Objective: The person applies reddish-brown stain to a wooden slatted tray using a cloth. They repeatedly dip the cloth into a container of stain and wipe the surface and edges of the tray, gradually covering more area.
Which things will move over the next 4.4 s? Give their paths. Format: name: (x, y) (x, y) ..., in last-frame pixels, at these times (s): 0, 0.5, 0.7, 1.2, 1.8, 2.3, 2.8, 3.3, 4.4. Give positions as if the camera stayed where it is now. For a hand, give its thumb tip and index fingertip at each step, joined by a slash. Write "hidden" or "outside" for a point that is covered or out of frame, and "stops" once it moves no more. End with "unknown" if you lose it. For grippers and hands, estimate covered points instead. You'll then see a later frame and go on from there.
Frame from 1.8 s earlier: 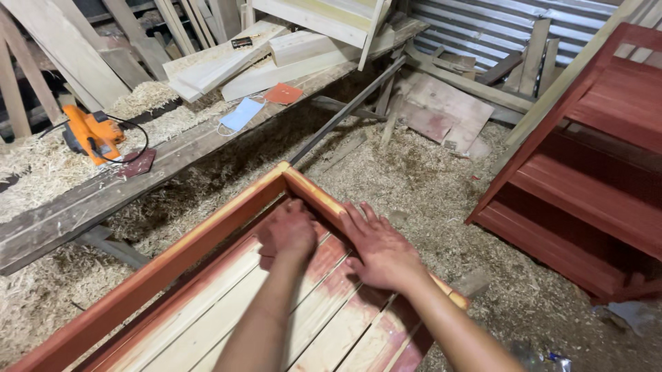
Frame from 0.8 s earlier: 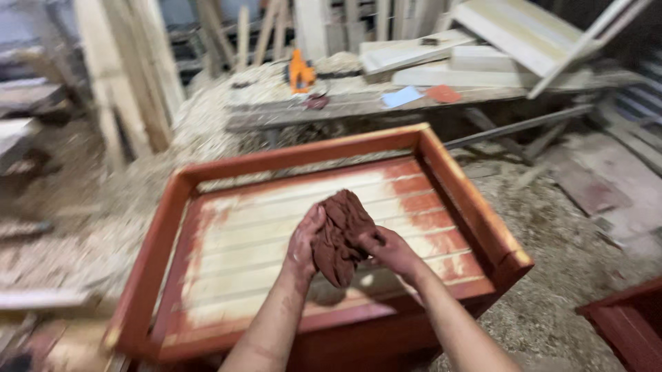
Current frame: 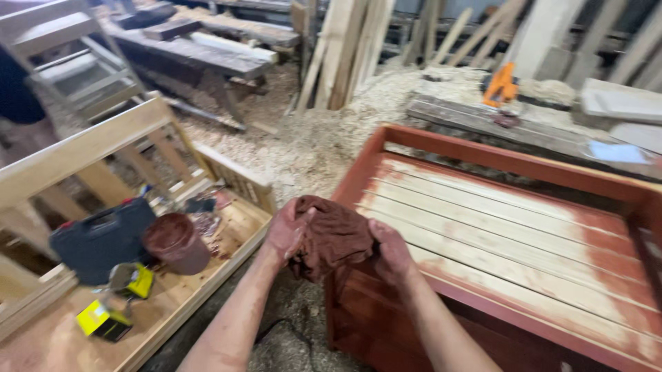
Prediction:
reddish-brown stained cloth: (331, 238) (114, 192) (65, 175) (96, 139) (101, 139) (123, 174) (138, 187) (115, 154) (137, 177)
left hand: (318, 211)/(320, 204) (99, 184)/(100, 174) (47, 168)/(37, 155) (68, 131)/(65, 116) (90, 124)/(92, 114) (122, 177)/(129, 178) (138, 189)/(144, 191) (117, 151)/(122, 152) (136, 174)/(147, 175)
right hand: (372, 221)/(357, 223) (152, 187)/(152, 188) (106, 164)/(106, 166) (125, 127)/(125, 132) (116, 139)/(115, 139) (125, 166)/(126, 169) (141, 174)/(146, 177) (136, 166)/(131, 168) (147, 166)/(147, 175)

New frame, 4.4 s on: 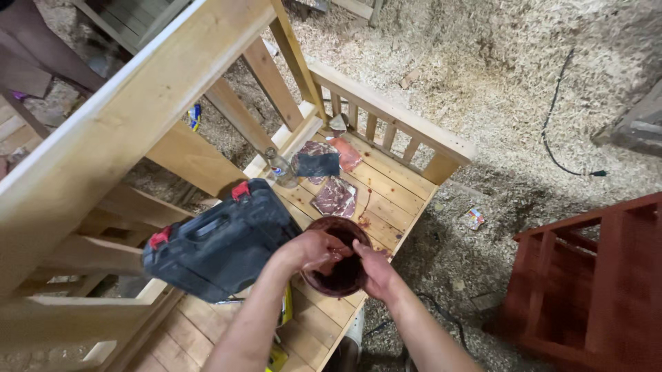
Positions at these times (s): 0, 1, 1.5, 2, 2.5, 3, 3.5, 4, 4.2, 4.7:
left hand: (333, 261)/(352, 255) (325, 236)/(348, 242) (339, 238)/(333, 236) (349, 250)/(339, 235) (340, 222)/(336, 218) (326, 222)/(336, 218) (340, 230)/(352, 234) (344, 230)/(355, 237) (333, 231)/(348, 235) (309, 243)/(333, 237)
right hand: (350, 233)/(337, 238) (364, 240)/(345, 237) (349, 242)/(341, 249) (340, 224)/(326, 233) (341, 222)/(331, 222) (341, 226)/(342, 227) (333, 232)/(341, 228) (328, 239)/(335, 235) (344, 230)/(348, 240) (343, 238)/(357, 241)

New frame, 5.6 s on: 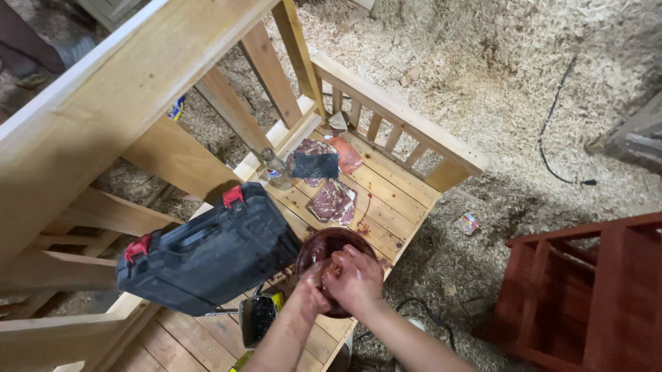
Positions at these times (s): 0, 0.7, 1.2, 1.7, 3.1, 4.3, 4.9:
reddish-brown stained cloth: (331, 279) (330, 284) (329, 285) (338, 292) outside hidden hidden
left hand: (333, 252)/(348, 252) (353, 257)/(365, 273) (368, 262)/(375, 274) (370, 262)/(377, 270) outside unknown
right hand: (333, 268)/(336, 255) (321, 304)/(324, 299) (319, 319)/(319, 310) (315, 315)/(315, 301) outside unknown

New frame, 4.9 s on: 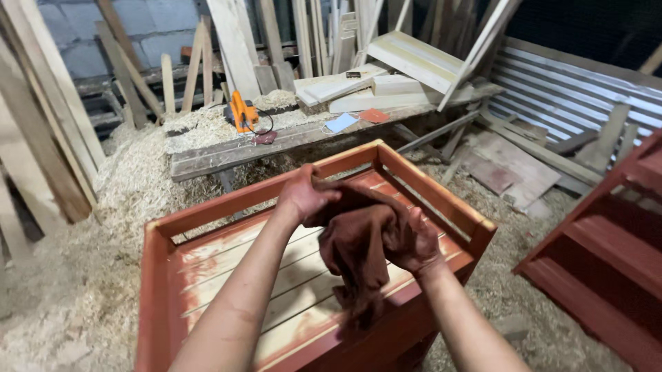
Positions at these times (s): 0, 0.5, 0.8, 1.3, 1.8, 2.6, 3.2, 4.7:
reddish-brown stained cloth: (360, 243) (420, 233) (380, 202) (393, 184) (378, 196) (380, 190) (377, 186) (383, 189)
left hand: (333, 195)/(315, 166) (402, 220)/(396, 220) (364, 158)/(379, 156) (413, 149)/(401, 144) (420, 193)/(420, 195) (411, 177)/(411, 177) (407, 168)/(404, 167) (411, 172)/(410, 171)
right hand: (417, 212)/(378, 204) (456, 200)/(443, 193) (430, 216)/(431, 220) (412, 207)/(415, 194) (416, 207)/(419, 195) (419, 218)/(420, 207) (420, 217)/(421, 203) (424, 216)/(427, 206)

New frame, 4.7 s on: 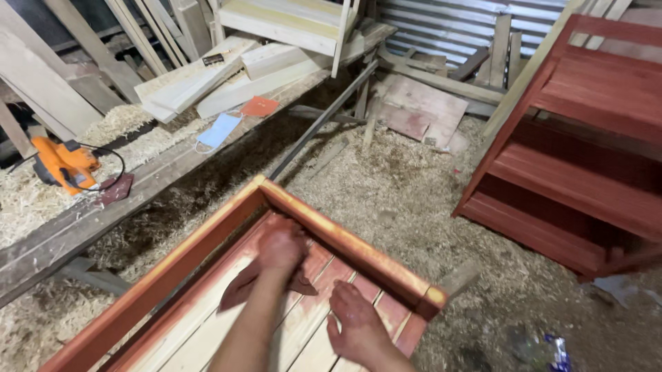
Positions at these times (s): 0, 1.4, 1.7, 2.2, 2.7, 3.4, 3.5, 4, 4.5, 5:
reddish-brown stained cloth: (264, 279) (293, 297) (278, 290) (300, 322) (271, 288) (364, 369) (361, 363) (336, 340) (374, 355) (381, 369)
left hand: (297, 234)/(296, 230) (318, 254)/(311, 243) (300, 243)/(295, 236) (334, 291)/(341, 272) (309, 257)/(305, 242) (439, 369)/(441, 369) (441, 365)/(436, 364) (383, 312)/(391, 306) (415, 329)/(412, 317) (449, 356)/(446, 350)
right hand: (331, 320)/(332, 300) (342, 358)/(346, 326) (336, 358)/(340, 325) (340, 366)/(344, 342) (343, 359)/(349, 335) outside outside outside outside outside

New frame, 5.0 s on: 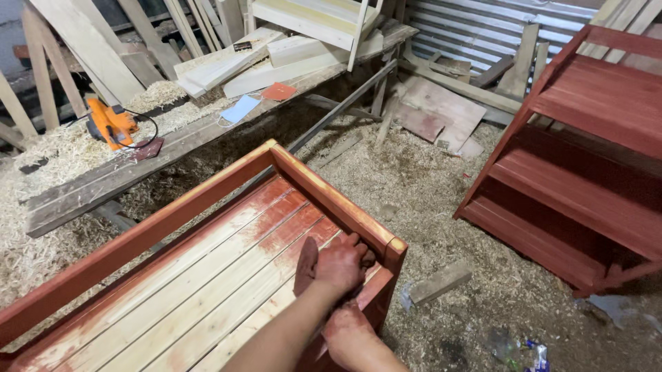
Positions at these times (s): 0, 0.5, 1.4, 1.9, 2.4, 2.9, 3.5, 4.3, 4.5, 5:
reddish-brown stained cloth: (312, 267) (297, 247) (182, 313) (101, 303) (47, 287) (131, 304) (82, 270) (22, 294) (89, 288) (92, 288)
left hand: (366, 265)/(365, 262) (322, 223)/(325, 217) (180, 281)/(167, 270) (50, 276)/(43, 275) outside (109, 291)/(107, 282) (41, 279)/(51, 267) (70, 226)/(62, 219) (166, 246)/(161, 239) (158, 238)/(162, 240)
right hand: (335, 342)/(335, 334) (329, 330)/(324, 300) (195, 298)/(197, 284) (127, 293)/(148, 279) (107, 240)/(124, 221) (174, 266)/(179, 262) (103, 203)/(106, 200) (226, 231)/(225, 216) (231, 230)/(228, 215) (234, 229)/(233, 214)

